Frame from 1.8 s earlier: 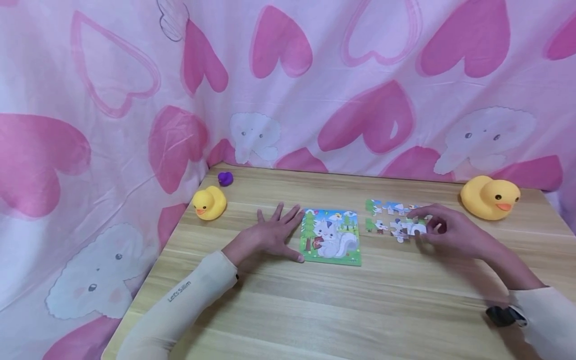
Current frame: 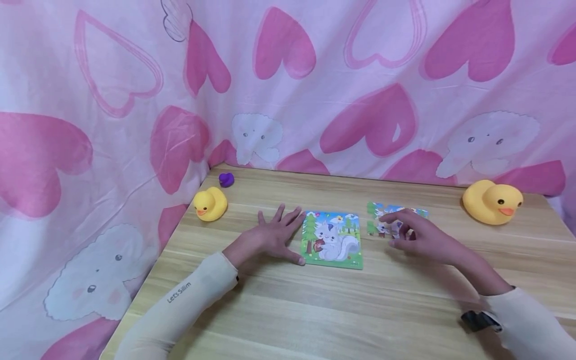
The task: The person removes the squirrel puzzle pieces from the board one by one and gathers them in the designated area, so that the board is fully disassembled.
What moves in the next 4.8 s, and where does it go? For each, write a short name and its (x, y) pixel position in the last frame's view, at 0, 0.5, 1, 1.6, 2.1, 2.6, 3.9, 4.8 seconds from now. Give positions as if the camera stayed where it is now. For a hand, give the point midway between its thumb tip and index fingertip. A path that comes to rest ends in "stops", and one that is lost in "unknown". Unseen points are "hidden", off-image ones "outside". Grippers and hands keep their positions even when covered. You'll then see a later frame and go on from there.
tree trunk and acorn puzzle piece: (314, 250) (314, 250) (314, 250) (314, 250) (314, 249) (315, 249) (316, 248) (364, 242)
right hand: (388, 235) (349, 244) (322, 250) (316, 250) (317, 252) (316, 252) (316, 252) (366, 243)

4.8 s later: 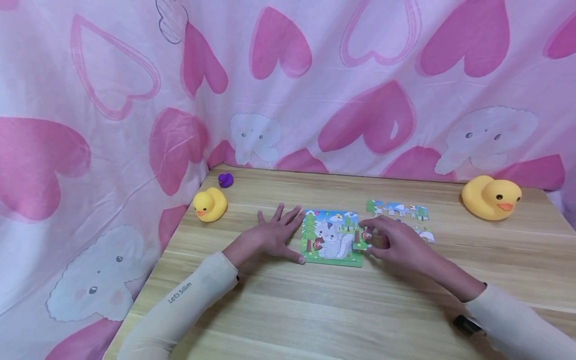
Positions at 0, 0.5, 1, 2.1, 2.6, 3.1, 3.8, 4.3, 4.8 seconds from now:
tree trunk and acorn puzzle piece: (363, 240) (377, 247) (378, 248) (381, 245) stops
white squirrel body puzzle piece: (331, 250) (331, 250) (331, 250) (331, 250) (331, 250) (331, 250) (331, 249) (333, 252) (366, 256)
right hand: (365, 241) (382, 249) (380, 249) (335, 253) (332, 252) (329, 254) (329, 254) (332, 256) (367, 259)

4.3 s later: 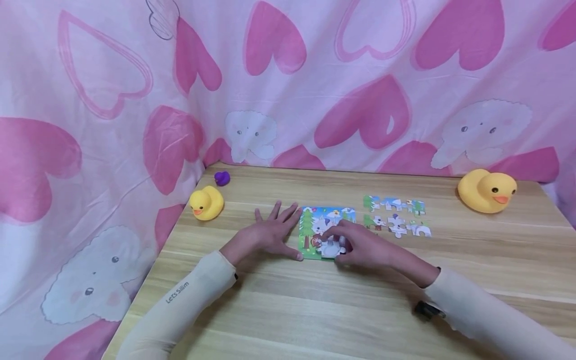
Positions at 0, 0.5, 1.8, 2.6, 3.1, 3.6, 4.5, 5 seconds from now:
white squirrel body puzzle piece: (330, 248) (364, 252) (402, 248) (405, 247) stops
right hand: (330, 253) (364, 255) (405, 251) (359, 248) (348, 251) stops

